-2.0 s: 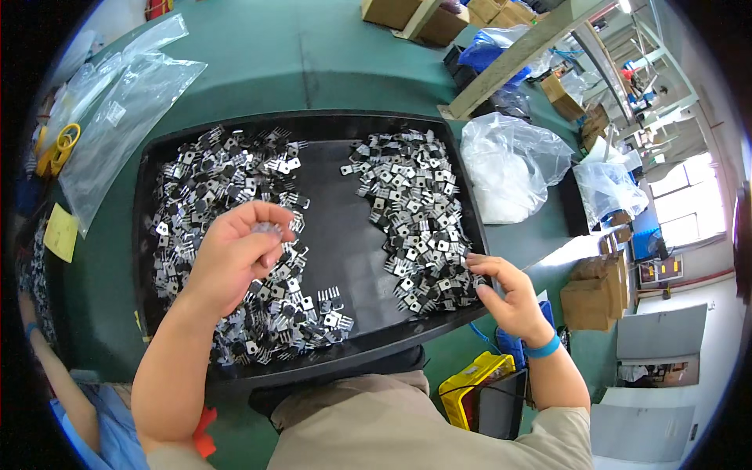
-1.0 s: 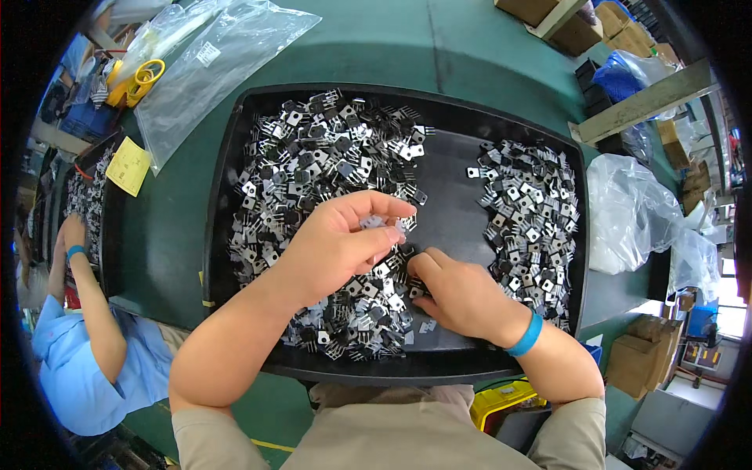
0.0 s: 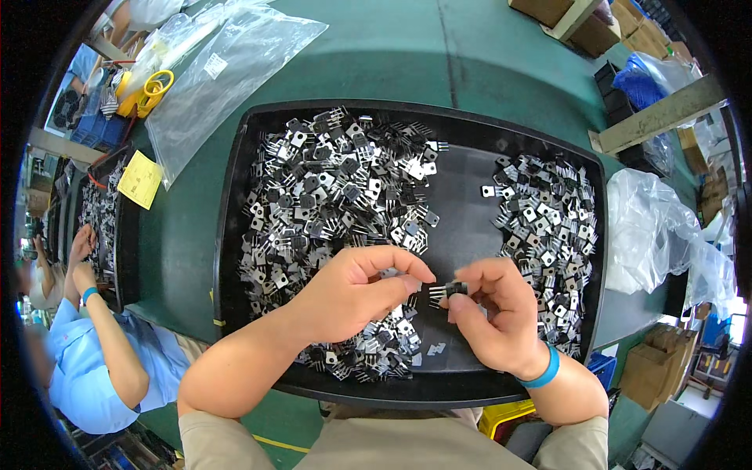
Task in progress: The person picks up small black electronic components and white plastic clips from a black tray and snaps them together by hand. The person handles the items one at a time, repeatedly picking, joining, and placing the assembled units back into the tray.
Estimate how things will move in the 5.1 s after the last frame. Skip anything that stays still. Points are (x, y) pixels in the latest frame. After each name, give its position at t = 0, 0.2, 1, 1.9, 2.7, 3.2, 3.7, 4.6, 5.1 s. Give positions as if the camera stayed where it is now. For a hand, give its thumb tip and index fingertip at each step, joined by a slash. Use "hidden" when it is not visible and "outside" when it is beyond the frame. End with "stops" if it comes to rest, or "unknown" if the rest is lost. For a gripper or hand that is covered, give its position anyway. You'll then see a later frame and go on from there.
bunch of white plastic clips: (389, 275) (396, 276) (401, 285) (391, 290) hidden hidden hidden hidden hidden
black three-pin component: hidden hidden hidden hidden hidden (456, 284) (446, 298) (446, 297) (442, 293)
white plastic clip: (418, 286) (422, 292) (423, 304) (424, 299) hidden hidden hidden hidden hidden
white plastic clip: hidden hidden hidden hidden (404, 259) (422, 279) (424, 292) stops
left hand: (414, 292)/(427, 278) (419, 296)/(434, 270) (417, 305)/(436, 273) (424, 303)/(418, 307) (409, 270)/(423, 256) (416, 276)/(431, 281) (421, 281)/(431, 293) (422, 286)/(434, 295) (427, 299)/(429, 312)
right hand: (450, 302)/(460, 277) (452, 299)/(459, 276) (445, 309)/(446, 293) (437, 307)/(439, 288) (445, 317)/(455, 301) (458, 296)/(463, 275) (445, 309)/(453, 291) (445, 310)/(455, 292) (443, 306)/(448, 289)

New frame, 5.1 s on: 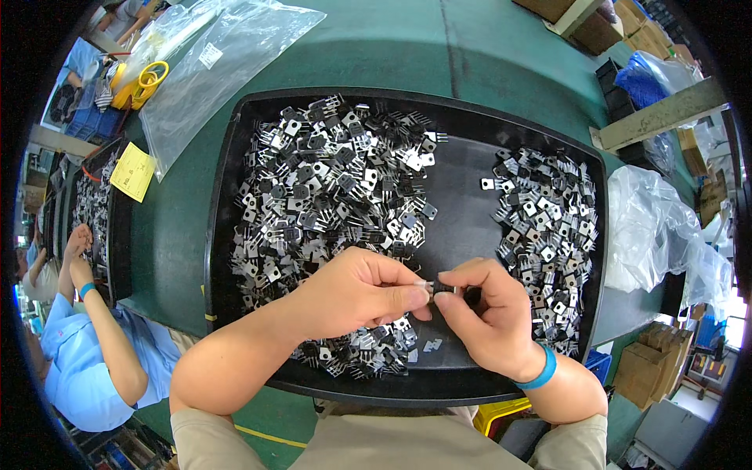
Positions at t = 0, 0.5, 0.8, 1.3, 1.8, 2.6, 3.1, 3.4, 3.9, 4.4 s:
black three-pin component: hidden hidden hidden hidden (452, 284) (441, 296) (437, 296) hidden hidden hidden
white plastic clip: hidden hidden hidden (404, 253) (414, 272) (422, 294) (421, 296) hidden hidden hidden
white plastic clip: hidden hidden hidden hidden hidden hidden hidden (389, 258) (408, 261) (417, 285)
left hand: (425, 295)/(427, 308) (420, 297)/(418, 298) (401, 278)/(418, 271) (408, 264)/(418, 252) (412, 276)/(428, 242) (417, 292)/(433, 264) (418, 302)/(418, 301) (397, 266)/(417, 250) (410, 263)/(419, 259) (412, 294)/(418, 289)
right hand: (441, 302)/(447, 284) (435, 306)/(438, 288) (462, 282)/(462, 272) (413, 331)/(412, 310) (458, 295)/(457, 277) (449, 305)/(444, 288) (436, 308)/(435, 294) (430, 316)/(431, 300) (431, 326)/(426, 313) (456, 295)/(453, 279)

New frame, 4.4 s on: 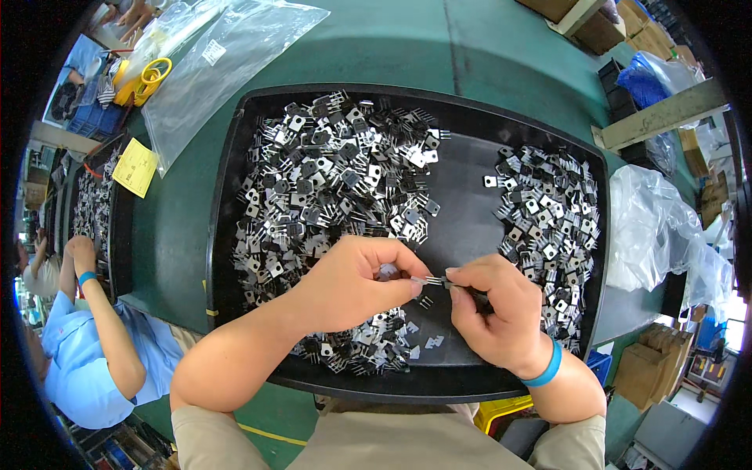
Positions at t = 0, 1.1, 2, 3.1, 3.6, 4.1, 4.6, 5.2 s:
black three-pin component: hidden hidden hidden (467, 278) (445, 280) (439, 289) (439, 285) hidden
white plastic clip: hidden hidden hidden (420, 267) (424, 278) (424, 286) (425, 287) hidden
left hand: (415, 291)/(420, 285) (420, 297)/(416, 296) (419, 282)/(423, 275) (416, 270)/(427, 272) (420, 281)/(428, 284) (421, 285)/(425, 291) (420, 295)/(421, 296) (402, 243)/(414, 237)
right hand: (459, 291)/(456, 275) (438, 294)/(438, 283) (431, 303)/(437, 283) (456, 293)/(456, 264) (449, 293)/(450, 272) (445, 297)/(444, 276) (439, 295)/(441, 277) (404, 332)/(404, 319)

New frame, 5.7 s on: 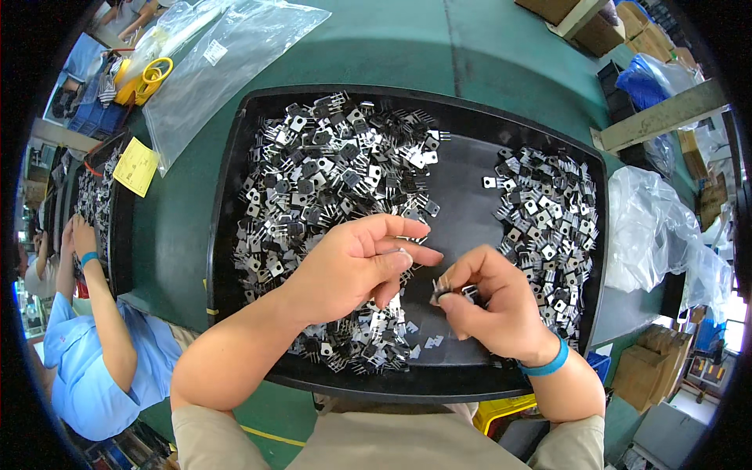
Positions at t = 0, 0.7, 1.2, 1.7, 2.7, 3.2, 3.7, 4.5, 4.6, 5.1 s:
black three-pin component: hidden (423, 306) (448, 279) (445, 288) hidden hidden hidden hidden hidden hidden
black three-pin component: hidden hidden hidden hidden hidden hidden hidden (440, 286) (439, 287) (429, 301)
white plastic clip: (405, 254) (416, 255) (423, 269) (428, 283) hidden hidden hidden hidden hidden hidden
white plastic clip: hidden hidden hidden hidden hidden hidden (420, 267) (420, 282) (421, 283) (418, 300)
left hand: (405, 257)/(423, 235) (412, 261)/(419, 254) (416, 262)/(424, 278) (422, 276)/(428, 294) (396, 270)/(412, 252) (399, 244)/(411, 229) (415, 268)/(417, 266) (415, 286)/(430, 227) (415, 286)/(430, 227) (412, 299)/(430, 234)
right hand: (443, 303)/(450, 285) (432, 321)/(415, 263) (453, 290)/(451, 276) (451, 293)/(448, 281) (435, 297)/(434, 284) (404, 337)/(398, 330) (434, 293)/(435, 284) (452, 290)/(444, 278) (451, 291)/(443, 281) (437, 307)/(441, 294)

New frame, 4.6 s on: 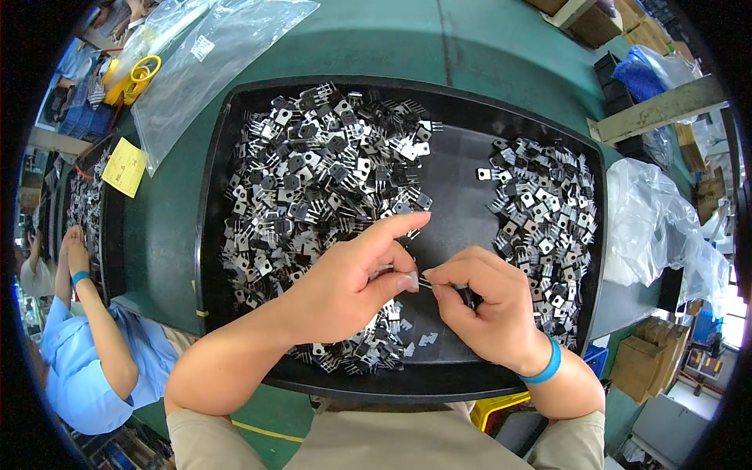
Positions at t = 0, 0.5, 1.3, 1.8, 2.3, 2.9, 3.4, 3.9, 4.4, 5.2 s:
black three-pin component: (431, 284) (422, 299) (426, 293) hidden hidden hidden hidden hidden hidden hidden
black three-pin component: hidden hidden hidden hidden (412, 325) (430, 285) (421, 300) (428, 285) hidden hidden
white plastic clip: (412, 280) (410, 298) (415, 294) hidden hidden hidden hidden hidden hidden hidden
left hand: (406, 283)/(421, 221) (404, 296)/(422, 228) (406, 301)/(403, 302) (383, 249)/(401, 231) (383, 231)/(408, 223) (408, 284)/(419, 281) (402, 278)/(414, 276) (405, 290)/(408, 293) (395, 282)/(407, 266) (366, 271)/(393, 244)
right hand: (444, 288)/(436, 278) (430, 304)/(434, 291) (425, 303)/(427, 281) (420, 313)/(419, 300) (418, 335)/(415, 320) (448, 293)/(439, 275) (433, 302)/(428, 289) (437, 295)/(435, 282) (438, 288)/(438, 279) (410, 340)/(410, 326)

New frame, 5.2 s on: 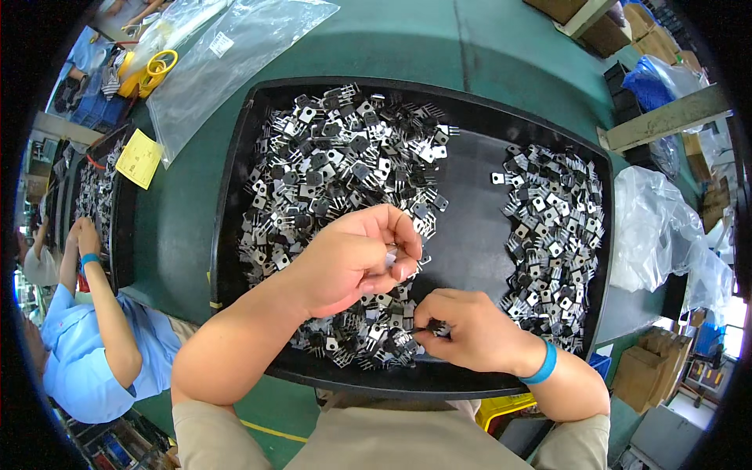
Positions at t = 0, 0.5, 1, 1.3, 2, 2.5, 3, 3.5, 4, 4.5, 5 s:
bunch of white plastic clips: (389, 257) (388, 272) hidden hidden hidden hidden hidden hidden hidden hidden hidden
black three-pin component: hidden (445, 299) (457, 277) (455, 281) (447, 286) (443, 287) (507, 277) hidden hidden hidden hidden
white plastic clip: hidden hidden (424, 263) (427, 275) (430, 286) (430, 288) (493, 275) hidden hidden hidden hidden
left hand: (384, 267)/(411, 242) (410, 252)/(424, 253) (419, 263)/(435, 253) (422, 273)/(443, 254) (423, 289)/(444, 262) (426, 294)/(422, 298) (414, 255)/(417, 260) (418, 260)/(423, 261) (393, 261)/(421, 246) (400, 256)/(424, 246) (434, 256)/(425, 295)
right hand: (423, 337)/(424, 323) (460, 306)/(449, 292) (473, 287)/(470, 274) (466, 289)/(461, 275) (454, 293)/(450, 281) (453, 296)/(448, 282) (520, 291)/(512, 259) (586, 290)/(591, 261) (461, 342)/(458, 316) (447, 345)/(444, 335) (441, 312)/(447, 292)

